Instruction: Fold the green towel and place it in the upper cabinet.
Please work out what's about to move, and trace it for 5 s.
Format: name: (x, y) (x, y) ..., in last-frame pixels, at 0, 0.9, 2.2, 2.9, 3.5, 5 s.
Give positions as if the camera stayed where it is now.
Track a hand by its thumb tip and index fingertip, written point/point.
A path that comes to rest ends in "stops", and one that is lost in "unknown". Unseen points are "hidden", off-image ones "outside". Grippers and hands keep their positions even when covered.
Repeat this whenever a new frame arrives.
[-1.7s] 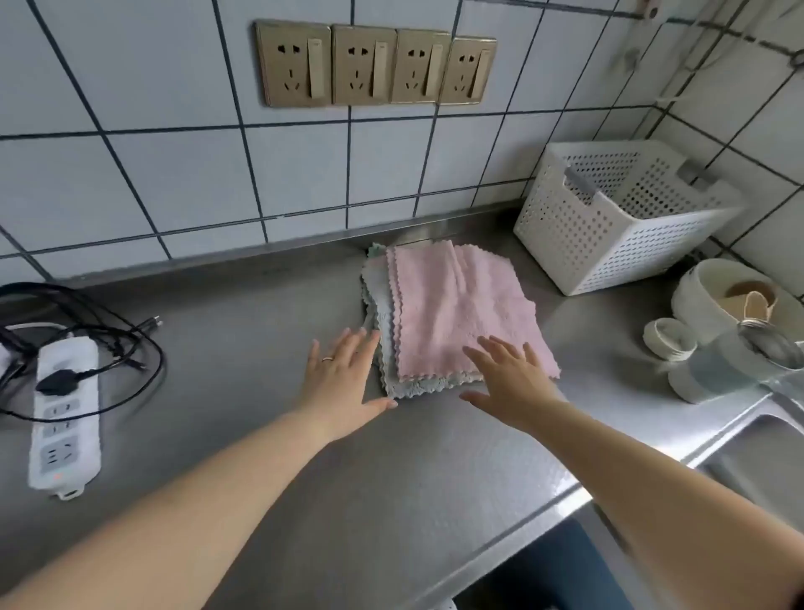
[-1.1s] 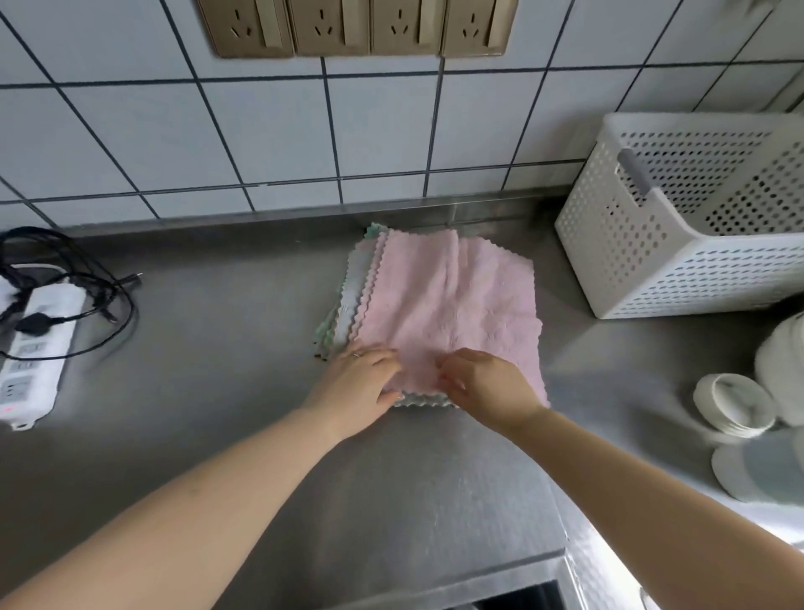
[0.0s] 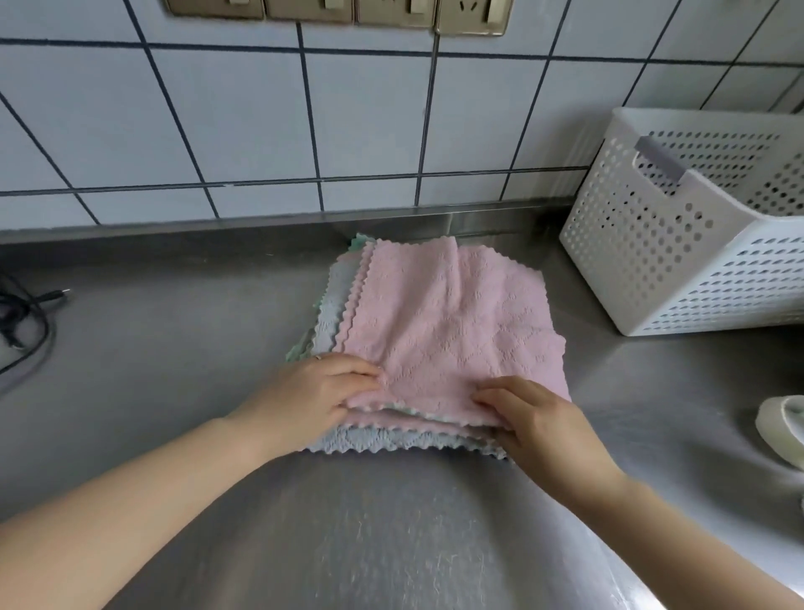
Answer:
green and pink towel: (452, 330) outside (362, 580) (363, 593) (361, 600) outside
left hand: (352, 397)/(377, 388) outside (199, 594)/(204, 526) outside/(213, 577) (317, 608)/(316, 524) outside
right hand: (499, 444)/(478, 404) outside (488, 488)/(502, 508) (496, 503)/(508, 528) (331, 596)/(321, 527) (374, 558)/(370, 545)

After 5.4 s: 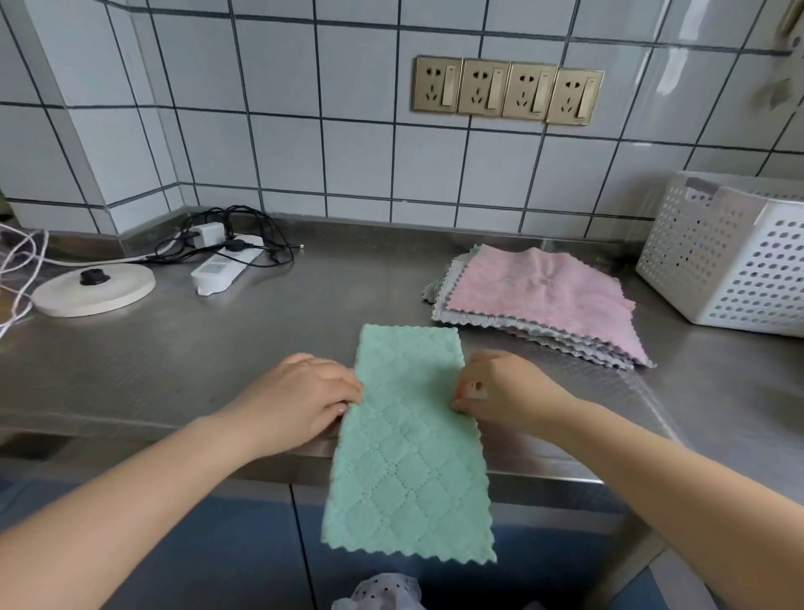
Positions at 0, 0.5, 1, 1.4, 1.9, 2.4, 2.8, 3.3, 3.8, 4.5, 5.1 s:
green and pink towel: (410, 434) (408, 441) (415, 371) (414, 365) (413, 364) (405, 363) (406, 365) (406, 368) (413, 342) (411, 275) (322, 241)
left hand: (344, 407)/(361, 409) (329, 454)/(384, 422) (379, 376)/(359, 308) (378, 362)/(377, 332) (372, 341)/(374, 316) (394, 353)/(390, 324) (383, 350)/(368, 323) (372, 347)/(382, 314) (377, 310)/(377, 290) (379, 255)/(388, 273) (279, 227)/(290, 233)
right hand: (453, 404)/(455, 397) (477, 487)/(442, 432) (451, 369)/(473, 388) (449, 350)/(452, 334) (450, 335)/(447, 322) (406, 356)/(420, 331) (429, 357)/(446, 332) (440, 350)/(452, 310) (438, 326)/(429, 326) (444, 255)/(427, 268) (360, 217)/(347, 238)

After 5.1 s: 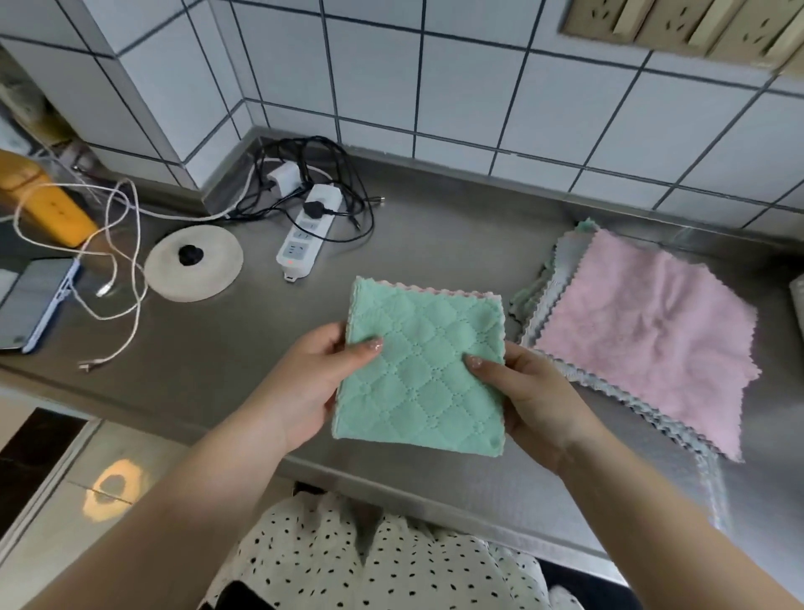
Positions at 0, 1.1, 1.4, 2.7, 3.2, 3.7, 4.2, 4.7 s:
green and pink towel: (422, 367) (234, 598) outside hidden hidden hidden hidden hidden
left hand: (378, 344)/(387, 335) (240, 533)/(280, 511) outside unknown
right hand: (467, 362)/(447, 349) outside outside unknown

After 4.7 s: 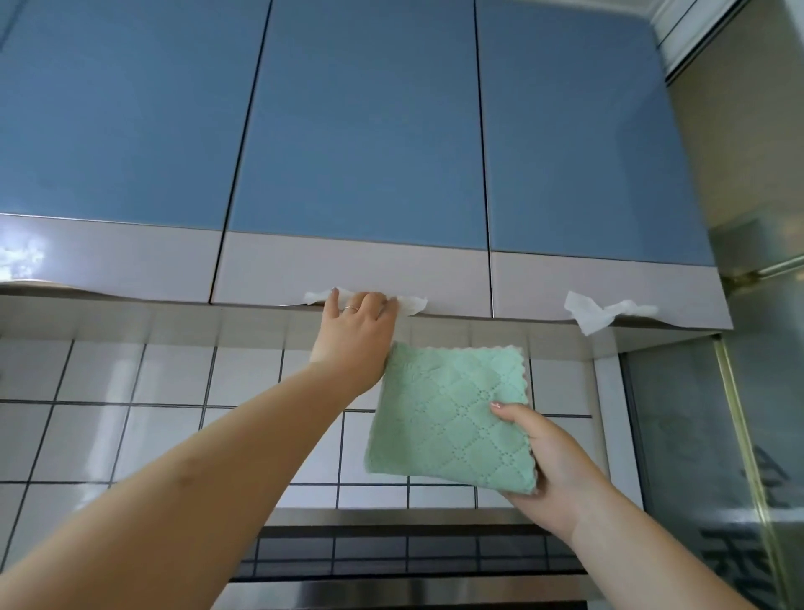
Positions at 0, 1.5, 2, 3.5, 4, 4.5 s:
green and pink towel: (452, 416) (219, 318) (263, 324) (337, 294) (321, 290) (320, 292)
blue cabinet door: (361, 151) (127, 8) (124, 86) stops
left hand: (375, 336)/(392, 287) (88, 201)/(26, 223) (152, 300)/(103, 277) (310, 284)/(314, 282) (286, 277)/(301, 280) (288, 282)/(292, 282)
right hand: (483, 406)/(463, 397) (260, 310)/(248, 296) (296, 314)/(285, 307) (360, 291)/(357, 289) (344, 289)/(342, 289) (346, 293)/(345, 294)

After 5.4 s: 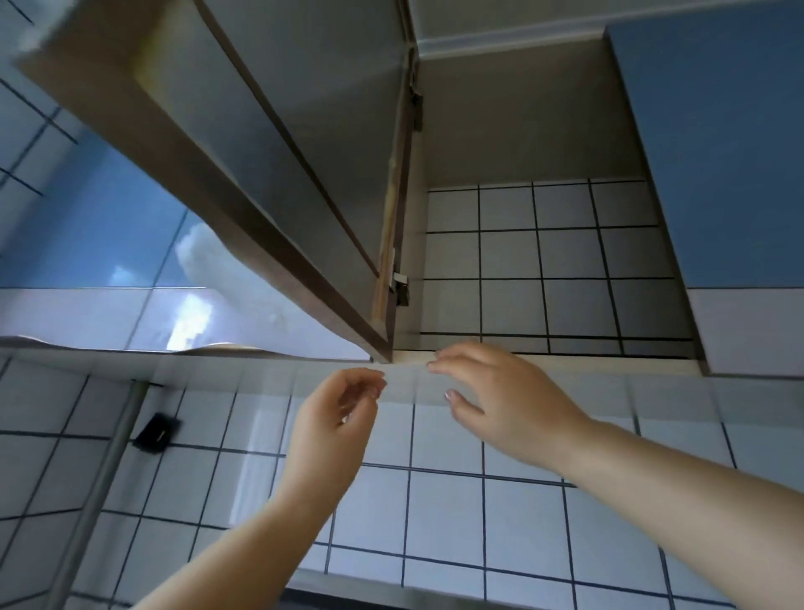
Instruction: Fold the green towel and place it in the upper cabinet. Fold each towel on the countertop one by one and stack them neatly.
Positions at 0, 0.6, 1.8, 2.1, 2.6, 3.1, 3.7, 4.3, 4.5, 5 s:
left hand: (369, 390)/(388, 374) (211, 423)/(210, 376) unknown
right hand: (444, 385)/(422, 358) (293, 443)/(272, 379) unknown

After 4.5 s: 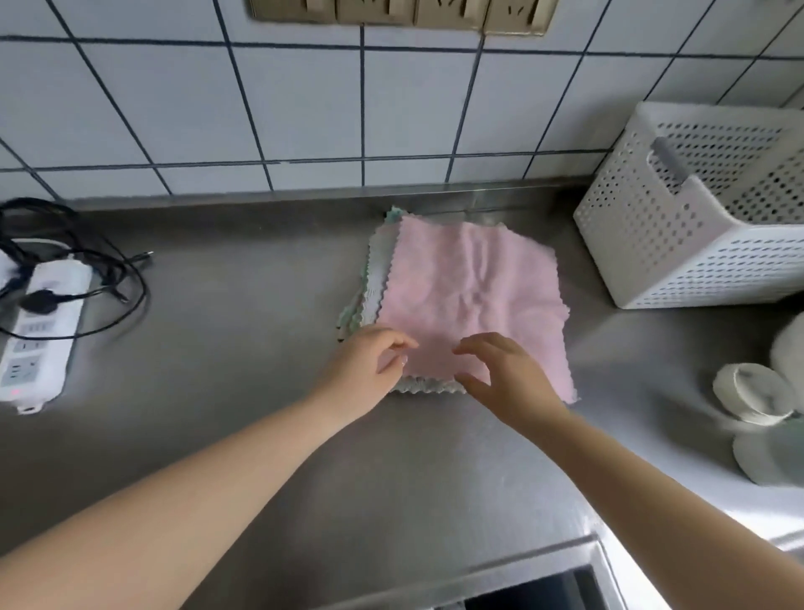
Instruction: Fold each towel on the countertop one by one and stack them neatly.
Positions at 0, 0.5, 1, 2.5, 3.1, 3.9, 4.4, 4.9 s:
green and pink towel: (475, 299) (474, 299) (470, 290) (438, 499) (434, 444) (431, 423) (426, 435) (424, 435)
left hand: (400, 356)/(417, 348) (430, 363)/(433, 362) (405, 355)/(420, 346) (342, 605)/(344, 600) (329, 468)/(332, 452) (329, 429)/(320, 407) (413, 468)/(419, 432) (406, 488)/(385, 429)
right hand: (458, 373)/(454, 348) (463, 360)/(465, 365) (493, 369)/(480, 364) (536, 541)/(542, 550) (535, 444)/(550, 456) (528, 412)/(540, 422) (446, 473)/(434, 433) (459, 486)/(468, 424)

